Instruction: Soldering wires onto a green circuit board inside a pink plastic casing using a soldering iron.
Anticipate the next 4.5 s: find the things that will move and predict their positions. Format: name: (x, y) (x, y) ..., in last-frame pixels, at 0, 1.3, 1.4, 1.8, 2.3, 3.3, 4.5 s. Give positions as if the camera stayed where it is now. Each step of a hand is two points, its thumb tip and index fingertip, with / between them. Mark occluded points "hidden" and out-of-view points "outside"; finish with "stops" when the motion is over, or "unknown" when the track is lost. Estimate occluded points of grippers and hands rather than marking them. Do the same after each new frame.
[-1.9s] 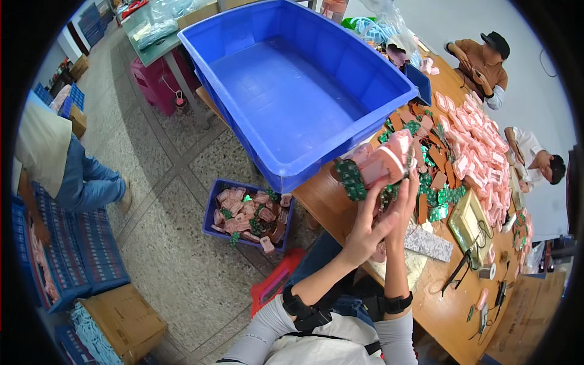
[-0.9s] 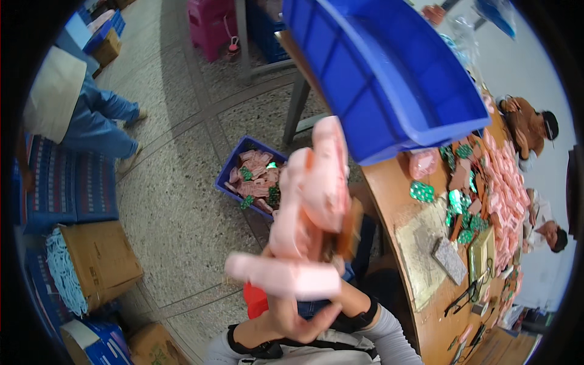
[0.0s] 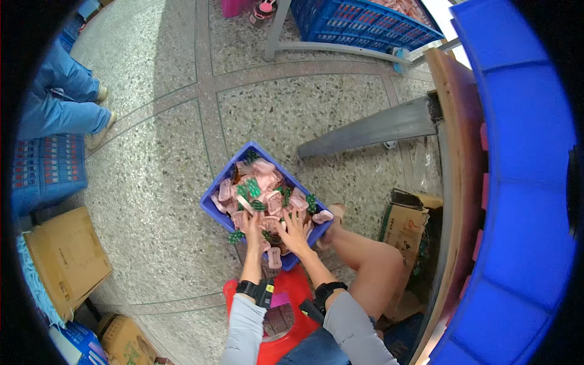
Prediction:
bunch of pink casings with circuit boards: (263, 203) (311, 261) (311, 261) hidden hidden hidden hidden
pink casing with wired green board: (466, 316) (466, 316) (466, 316) (455, 332) (348, 356) hidden hidden
left hand: (254, 212)/(249, 207) outside/(436, 361) (445, 346)/(464, 334) (449, 338)/(461, 328) outside/(328, 364) (257, 258)/(256, 250) (357, 341)/(360, 335)
right hand: (276, 225)/(284, 210) outside outside outside outside outside outside

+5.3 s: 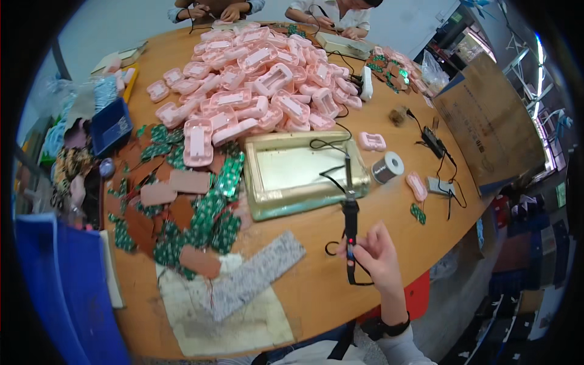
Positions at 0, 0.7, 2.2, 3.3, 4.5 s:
black soldering iron: (350, 219) (311, 263) (373, 235) (363, 239) (351, 287)
pink plastic casing: (198, 142) (198, 142) (198, 142) (288, 312) (279, 301)
left hand: (298, 320)/(296, 309) (328, 272)/(322, 259) (261, 299)/(247, 265) (280, 311)/(277, 301) (279, 312)/(276, 306)
right hand: (355, 249)/(372, 244) (339, 288)/(355, 280) (392, 227)/(380, 231) (381, 229)/(366, 234) (358, 280)/(367, 276)

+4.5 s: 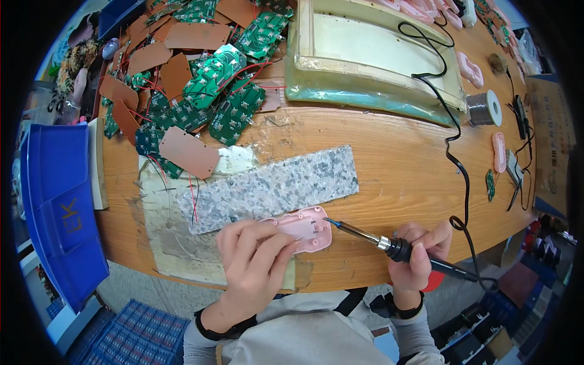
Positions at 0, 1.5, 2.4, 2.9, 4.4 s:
black soldering iron: (401, 250) (410, 240) (397, 238) stops
right hand: (416, 245)/(426, 242) (432, 227)/(431, 234) (414, 224)/(425, 235) stops

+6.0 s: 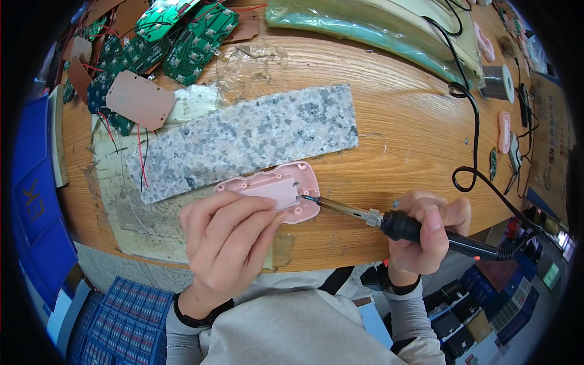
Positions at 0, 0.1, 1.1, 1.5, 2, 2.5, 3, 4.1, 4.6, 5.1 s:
black soldering iron: hidden (401, 227) (419, 221) (421, 219) (425, 218) (419, 217) (416, 224) (400, 228) (400, 230) (406, 229)
pink plastic casing: (269, 194) (268, 195) (260, 205) (260, 205) (260, 205) (260, 205) (269, 198) stops
green and brown circuit board with wires: (140, 99) (140, 99) (140, 99) (146, 100) (97, 155) (154, 183) (212, 207) (234, 222) stops

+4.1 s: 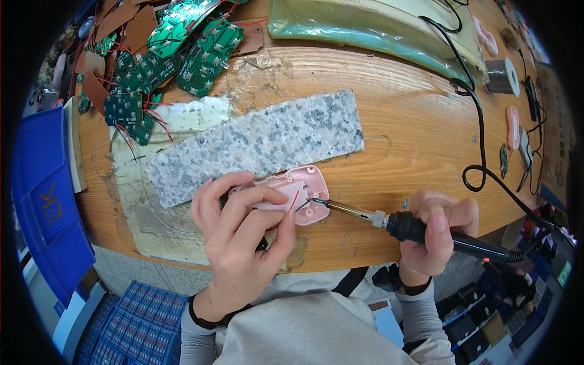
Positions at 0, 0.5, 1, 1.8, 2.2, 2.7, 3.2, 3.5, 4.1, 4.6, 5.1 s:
black soldering iron: (407, 227) (406, 229) (412, 228) (420, 221) (416, 218) (408, 215) (410, 213) (418, 212) (419, 211) (426, 212) (454, 198)
pink plastic casing: (283, 198) (283, 198) (284, 197) (286, 197) (286, 196) (288, 196) (288, 196) (288, 196) (290, 196) (300, 217) (279, 342)
green and brown circuit board with wires: (248, 224) (247, 222) (246, 220) (246, 221) (242, 219) (243, 217) (243, 216) (243, 216) (246, 216) (241, 249) (238, 276)
left hand: (282, 218)/(276, 223) (284, 218)/(276, 222) (282, 219)/(277, 224) (285, 220)/(285, 207) (285, 214)/(282, 204) (285, 215)/(283, 203) unknown
right hand: (433, 213)/(443, 225) (434, 219)/(442, 225) (441, 219)/(449, 221) (452, 206)/(456, 218) (446, 204)/(452, 214) (436, 201)/(445, 214) (434, 197)/(446, 210) (446, 196)/(451, 208) (447, 194)/(452, 207) (453, 196)/(458, 211) (484, 185)/(479, 206)

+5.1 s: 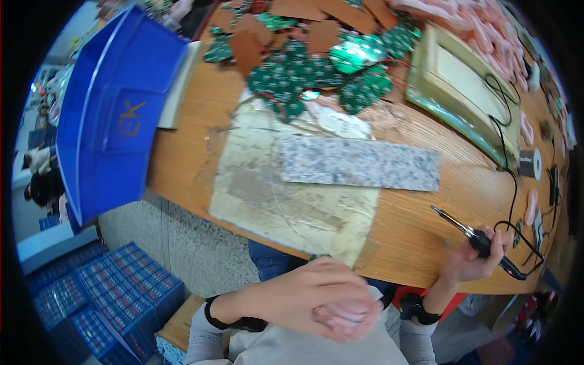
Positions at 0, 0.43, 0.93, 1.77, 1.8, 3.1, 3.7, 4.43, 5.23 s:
black soldering iron: (480, 242) (493, 234) (495, 226) (481, 248) (481, 249) (484, 242) (499, 233) (500, 239) (490, 233)
pink plastic casing: (349, 318) (176, 306) (143, 285) (378, 238) (379, 238) (389, 256) (210, 210) hidden hidden
green and brown circuit board with wires: (319, 259) (219, 269) (166, 256) (341, 222) (341, 226) (335, 215) (197, 203) hidden hidden
pink plastic casing: hidden hidden hidden hidden hidden hidden hidden outside (415, 1)
left hand: (341, 330)/(363, 298) (160, 333)/(179, 297) (126, 305)/(126, 275) (352, 247)/(367, 208) (345, 243)/(361, 206) (367, 277)/(392, 240) (220, 223)/(212, 209) (217, 223)/(218, 213) (407, 6)/outside
right hand: (501, 234)/(495, 250) (510, 227)/(505, 243) (511, 218)/(516, 214) (504, 237)/(496, 254) (502, 238)/(496, 253) (505, 230)/(496, 249) (521, 228)/(515, 226) (516, 225)/(512, 237) (508, 224)/(501, 239)

